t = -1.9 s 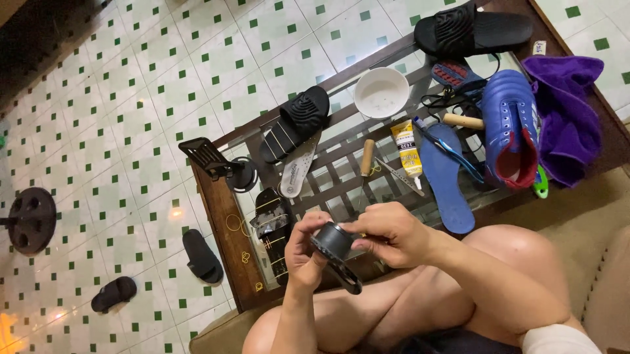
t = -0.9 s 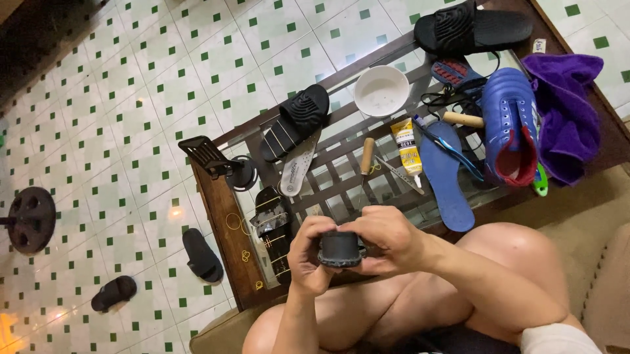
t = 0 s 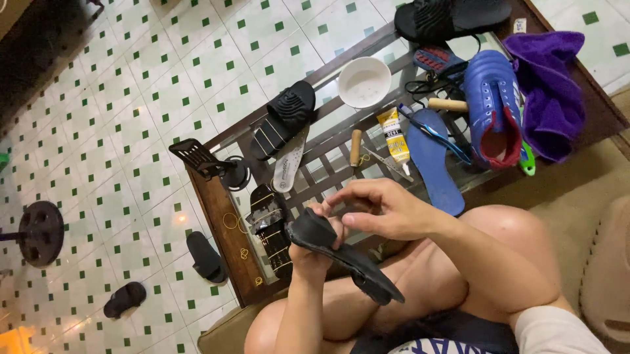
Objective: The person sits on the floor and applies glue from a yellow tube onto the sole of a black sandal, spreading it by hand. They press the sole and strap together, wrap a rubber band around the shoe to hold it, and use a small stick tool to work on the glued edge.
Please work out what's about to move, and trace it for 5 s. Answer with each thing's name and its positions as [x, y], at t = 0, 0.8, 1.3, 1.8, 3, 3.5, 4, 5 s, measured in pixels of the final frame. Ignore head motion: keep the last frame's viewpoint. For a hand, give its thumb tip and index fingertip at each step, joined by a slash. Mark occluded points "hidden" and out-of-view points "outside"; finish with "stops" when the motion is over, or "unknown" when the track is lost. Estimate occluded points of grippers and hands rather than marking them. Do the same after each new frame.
black block-heeled sandal: [343, 256] [342, 242] [335, 241] [328, 255] [319, 251] [313, 250] [313, 253] [311, 241]
yellow rubber band: hidden hidden [350, 198] [327, 203] [316, 214] [309, 214] [322, 219] [337, 206]
left hand: [315, 234]/[317, 217] [319, 251]/[329, 218] [306, 231]/[325, 200] [294, 240]/[318, 217] [291, 234]/[316, 212] [284, 238]/[307, 216] [290, 241]/[316, 220] [313, 242]/[313, 222]
right hand: [346, 224]/[330, 208] [348, 240]/[338, 210] [361, 194]/[339, 172] [334, 204]/[330, 193] [324, 212]/[321, 206] [317, 233]/[304, 204] [324, 213]/[336, 226] [374, 169]/[376, 187]

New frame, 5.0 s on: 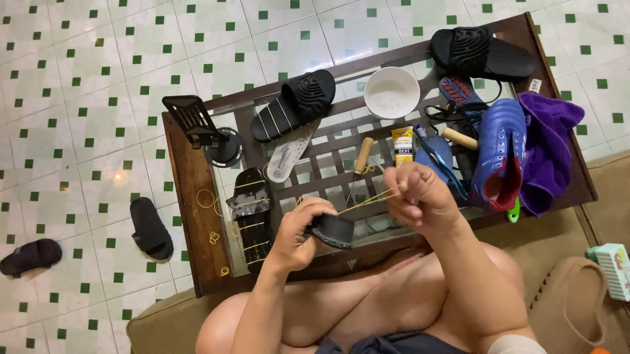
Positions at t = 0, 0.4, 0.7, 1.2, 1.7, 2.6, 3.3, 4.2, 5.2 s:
black block-heeled sandal: [332, 232] [329, 231] [331, 230] [335, 231] [339, 230] [338, 234] [338, 232] [339, 255] [341, 264]
yellow rubber band: [366, 203] [353, 211] [380, 199] [391, 235] [394, 233] [389, 219] [378, 184] [381, 205] [378, 194]
left hand: [336, 234]/[336, 213] [329, 227]/[334, 211] [328, 221]/[334, 211] [337, 226]/[340, 221] [337, 227]/[342, 220] [335, 247]/[339, 214] [326, 218]/[320, 196] [337, 228]/[329, 211] [321, 217]/[325, 213]
right hand: [413, 174]/[408, 192] [395, 211]/[368, 202] [347, 258]/[369, 158] [345, 263]/[344, 223] [349, 261]/[347, 221] [356, 259]/[344, 211] [347, 220]/[344, 191] [349, 225]/[346, 186] [344, 226]/[341, 182]

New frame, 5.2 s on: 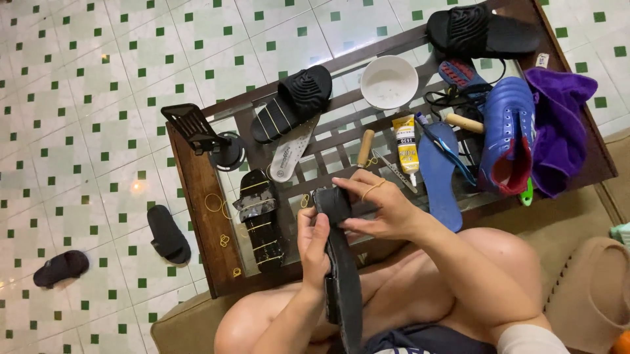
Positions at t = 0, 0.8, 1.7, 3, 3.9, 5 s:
black block-heeled sandal: [341, 264] [345, 265] [337, 264] [353, 249] [350, 227] [341, 228]
yellow rubber band: [372, 190] [377, 192] [360, 171] [371, 186] [377, 189] [379, 187]
left hand: [318, 218]/[322, 213] [328, 223]/[328, 215] [313, 210]/[328, 204] [356, 249]/[349, 204] [363, 242]/[339, 208] [342, 225]/[338, 209]
right hand: [341, 225]/[334, 181] [349, 224]/[337, 187] [351, 187]/[334, 173] [378, 244]/[340, 203] [353, 239]/[335, 194] [351, 227]/[343, 194]

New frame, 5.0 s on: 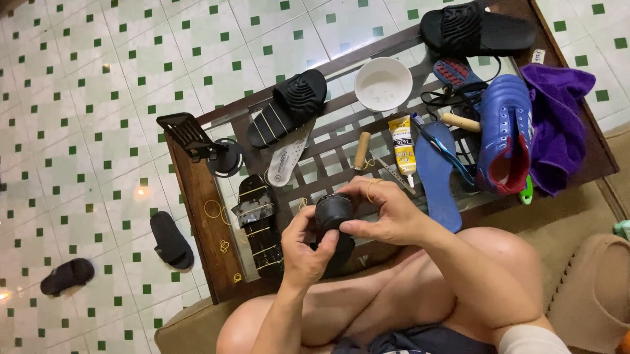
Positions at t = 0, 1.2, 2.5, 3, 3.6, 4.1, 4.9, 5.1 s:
black block-heeled sandal: [335, 231] [335, 240] [332, 238] [331, 231] [319, 240] [323, 237] [336, 236] [337, 223]
yellow rubber band: [371, 190] [338, 208] [352, 214] [332, 203] [307, 190] [332, 195] [328, 182] [333, 226]
left hand: [335, 229]/[332, 213] [341, 245]/[343, 221] [355, 240]/[355, 218] [332, 245]/[322, 242] [296, 186]/[294, 180] [329, 191]/[334, 190] [325, 199]/[305, 179] [344, 221]/[315, 181]
right hand: [345, 230]/[336, 198] [351, 195]/[318, 175] [363, 249]/[357, 217] [374, 243]/[362, 231] [341, 192]/[327, 184] [343, 173]/[329, 164] [370, 196]/[346, 213] [368, 247]/[348, 270]

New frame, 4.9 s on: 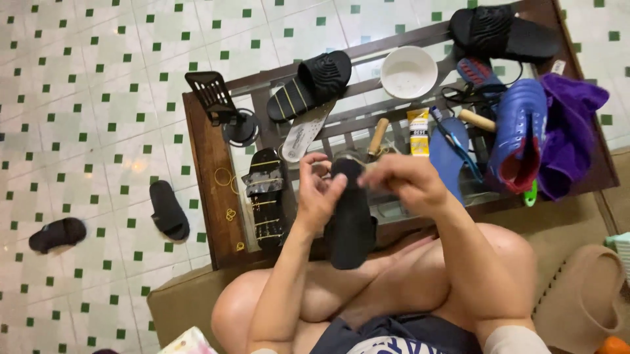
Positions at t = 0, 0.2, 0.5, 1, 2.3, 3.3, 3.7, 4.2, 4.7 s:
black block-heeled sandal: [348, 214] [355, 199] [352, 199] [331, 198] [351, 204] [322, 184] [316, 191] [306, 187] [305, 188]
yellow rubber band: [349, 159] [355, 199] [358, 218] [366, 203] [347, 203] [333, 185] [350, 182] [349, 183] [353, 190]
left hand: [342, 178]/[325, 157] [362, 198]/[339, 156] [350, 206]/[341, 166] [318, 190]/[312, 158] [345, 206]/[338, 177] [323, 194]/[299, 172] [336, 199]/[337, 181] [334, 206]/[353, 186] [348, 208]/[360, 193]
right hand: [391, 176]/[368, 189] [392, 219]/[369, 240] [393, 265]/[370, 257] [493, 249]/[478, 248] [352, 218]/[370, 205] [380, 176]/[377, 144] [351, 217]/[347, 167] [352, 221]/[352, 176] [353, 218]/[354, 182]

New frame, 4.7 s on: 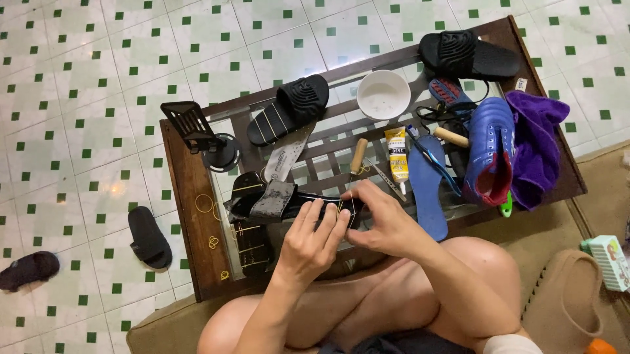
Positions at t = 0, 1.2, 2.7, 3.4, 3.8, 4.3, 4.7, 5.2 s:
black block-heeled sandal: [293, 206] [325, 236] [336, 260] [346, 215] [374, 173] [372, 191] [350, 194] [328, 207]
yellow rubber band: [342, 205] [330, 221] [333, 222] [324, 180] [411, 127] [421, 152] [387, 162] [367, 181]
left hand: [337, 224]/[348, 208] [328, 226]/[307, 193] [322, 221]/[316, 207] [303, 210]/[305, 183] [353, 223]/[338, 210] [344, 224]/[334, 223] [331, 219]/[326, 228] [308, 221]/[303, 232]
right hand: [343, 232]/[342, 196] [344, 234]/[331, 188] [354, 222]/[348, 211] [358, 215]/[366, 220] [387, 175]/[381, 174] [375, 191]/[370, 187] [361, 194]/[354, 197] [340, 209]/[338, 219]

